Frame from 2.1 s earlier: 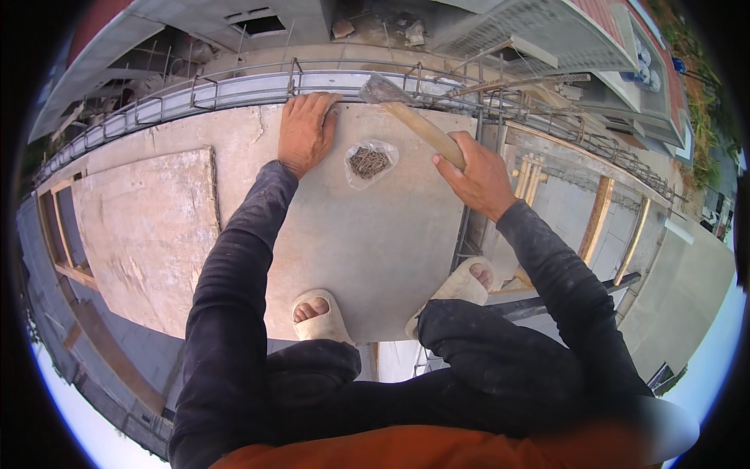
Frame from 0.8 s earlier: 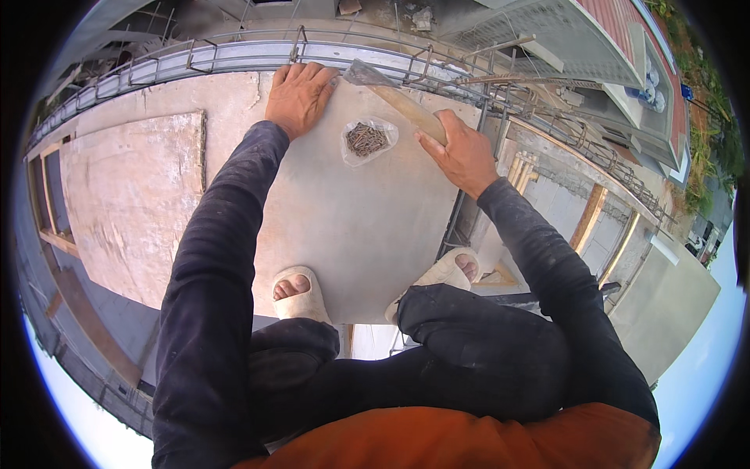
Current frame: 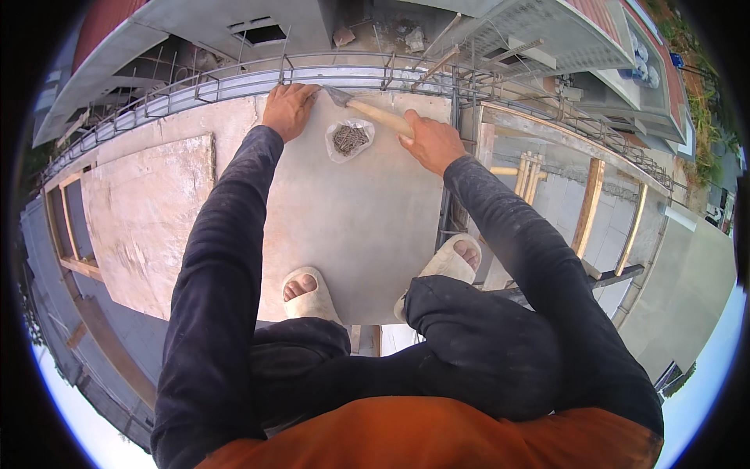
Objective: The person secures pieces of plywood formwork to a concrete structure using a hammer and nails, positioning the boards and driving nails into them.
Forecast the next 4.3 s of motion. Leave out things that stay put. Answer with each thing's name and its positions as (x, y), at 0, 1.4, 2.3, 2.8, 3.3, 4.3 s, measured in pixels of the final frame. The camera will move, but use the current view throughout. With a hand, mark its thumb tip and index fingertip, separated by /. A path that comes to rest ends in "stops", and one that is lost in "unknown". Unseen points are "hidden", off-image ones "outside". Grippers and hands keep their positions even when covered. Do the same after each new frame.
hatchet with wooden handle: (370, 111) (427, 140) (412, 90) (418, 91) (425, 63) outside
small metal nail: hidden hidden (378, 147) (382, 145) (380, 124) hidden
left hand: (310, 100)/(313, 88) (353, 146)/(355, 139) (377, 145)/(385, 148) (377, 145)/(385, 144) (375, 132)/(384, 126) (238, 232)/(230, 236)
right hand: (399, 136)/(414, 124) (433, 175)/(446, 172) (393, 154)/(398, 144) (391, 151)/(395, 146) (391, 123)/(395, 125) (433, 49)/(451, 53)

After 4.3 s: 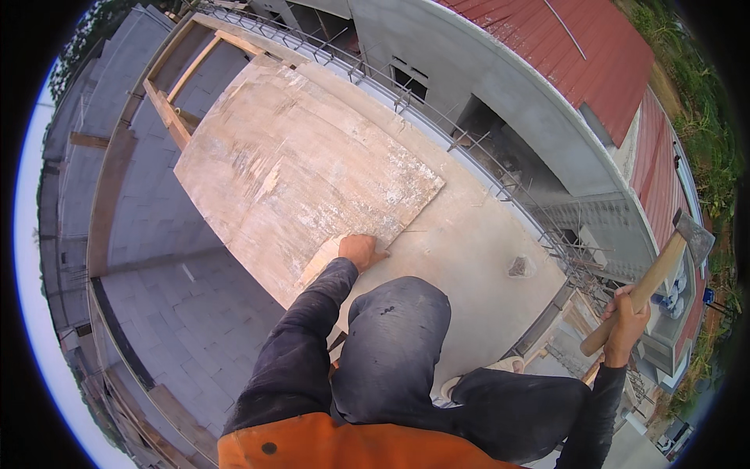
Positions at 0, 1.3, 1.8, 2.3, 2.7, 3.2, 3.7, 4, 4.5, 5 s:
hatchet with wooden handle: (656, 276) (673, 278) (653, 262) (549, 209) (520, 219) (517, 227) (525, 249) (493, 239) (487, 236) (487, 233)
small metal nail: hidden hidden hidden hidden (490, 233) (479, 206) (471, 202) stops
left hand: (388, 255)/(370, 248) (372, 253)/(353, 246) (371, 252)/(353, 244) (379, 245)/(366, 245) (487, 233)/(489, 230) (481, 208)/(480, 209) (472, 204)/(471, 201) stops
right hand: (621, 289)/(621, 291) (644, 280)/(644, 280) (633, 256)/(632, 255) (522, 229)/(522, 231) (500, 235)/(496, 236) (502, 240)/(501, 240) (509, 267)/(516, 260) (491, 265)/(497, 261) (485, 260)/(493, 261) (485, 259)/(493, 258)

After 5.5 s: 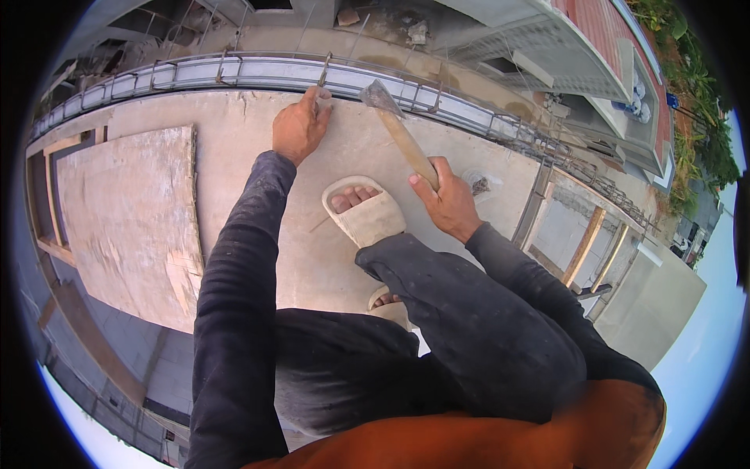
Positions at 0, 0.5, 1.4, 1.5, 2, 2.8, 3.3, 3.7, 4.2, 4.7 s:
hatchet with wooden handle: (403, 138) (393, 140) (397, 142) (402, 120) (349, 101) (367, 79) (344, 96) (299, 100) (267, 96) (250, 105)
small metal nail: hidden hidden hidden hidden hidden (323, 129) (216, 101) (223, 97) stops
left hand: (332, 109)/(325, 99) (323, 102)/(311, 102) (331, 106)/(316, 106) (356, 121)/(353, 130) (325, 115)/(356, 121) (317, 132)/(322, 121) (217, 100)/(216, 99) (221, 101)/(221, 97) stops
right hand: (411, 179)/(427, 167) (399, 179)/(415, 164) (396, 178)/(411, 170) (386, 174)/(394, 162) (348, 159)/(351, 157) (331, 113)/(334, 123) (351, 150)/(352, 128) (329, 149)/(330, 105) (304, 133)/(304, 90) (291, 134)/(280, 94)

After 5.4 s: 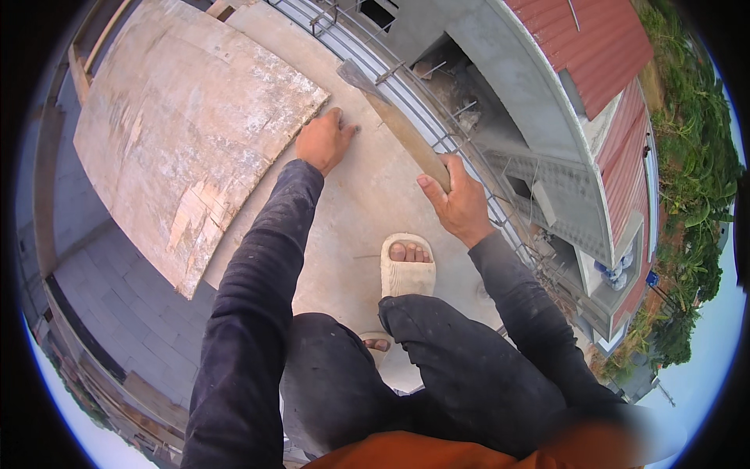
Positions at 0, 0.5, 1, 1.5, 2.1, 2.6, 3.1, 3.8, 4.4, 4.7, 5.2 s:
hatchet with wooden handle: (402, 129) (404, 128) (401, 118) (470, 184) (411, 113) (342, 53) (326, 53) (334, 5) (292, 4) (285, 9) (294, 16)
left hand: (353, 127)/(338, 125) (358, 126)/(339, 126) (346, 136)/(331, 130) (224, 241)/(213, 240) (224, 237)/(213, 239) (329, 86)/(330, 94) (345, 73)/(323, 84) (255, 20)/(259, 21) (258, 17)/(258, 11) stops
right hand: (420, 175)/(439, 160) (419, 171)/(439, 166) (408, 165)/(430, 162) (484, 234)/(493, 237) (425, 170)/(437, 153) (343, 122)/(346, 125) (337, 113)/(349, 113) (309, 33)/(315, 44) (301, 26)/(323, 18) (300, 24)/(318, 13) (307, 34)/(331, 30)

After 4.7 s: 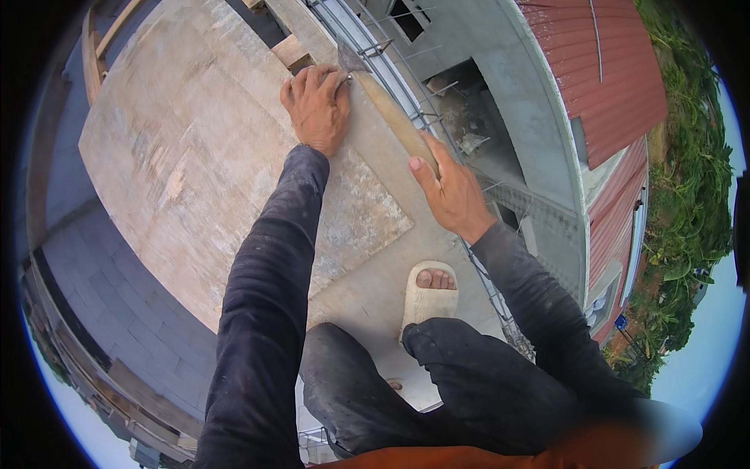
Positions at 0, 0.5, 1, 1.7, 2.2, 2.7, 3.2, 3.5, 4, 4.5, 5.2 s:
hatchet with wooden handle: (393, 117) (393, 116) (391, 108) (390, 117) (409, 146) (388, 153) (395, 136) (371, 100) (348, 141) (344, 134) (336, 106)
worn plywood sheet: (220, 162) (220, 162) (220, 162) (220, 162) (220, 162) (222, 164) (228, 146) (216, 129) (222, 146) (223, 153) (228, 167)
left hand: (345, 88)/(342, 77) (345, 89)/(345, 79) (342, 89)/(331, 70) (347, 168)/(310, 125) (238, 248)/(195, 252) (211, 316)/(222, 314) (199, 307)/(209, 297) (184, 253)/(185, 250) (227, 252)/(196, 252) (219, 255)/(197, 256) (206, 258)/(195, 256)
right hand: (415, 161)/(425, 133) (411, 160)/(426, 146) (410, 153)/(427, 145) (406, 157)/(432, 156) (401, 205)/(424, 196) (398, 214)/(412, 197) (393, 202)/(404, 180) (358, 143)/(368, 127) (339, 176)/(349, 161) (322, 168)/(337, 149) (340, 149)/(356, 126)

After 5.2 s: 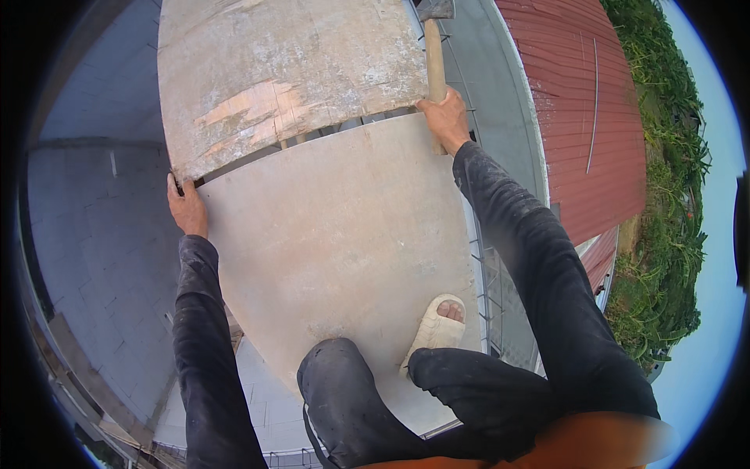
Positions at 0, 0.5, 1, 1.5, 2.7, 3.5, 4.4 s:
hatchet with wooden handle: (435, 61) (431, 56) (399, 195) (380, 168) (358, 213) (326, 188) hidden
worn plywood sheet: (287, 64) (275, 88) (261, 81) (261, 81) (261, 81) (261, 81) hidden
left hand: (186, 176)/(171, 172) (191, 174)/(185, 166) (343, 239)/(317, 188) (336, 236)/(313, 185) (294, 333)/(268, 332) (347, 391)/(320, 393) (471, 399)/(472, 394)
right hand: (421, 102)/(439, 92) (427, 101)/(437, 93) (423, 221)/(443, 214) (402, 196)/(432, 208) (391, 241)/(405, 217) (366, 214)/(362, 171) (288, 232)/(278, 188)

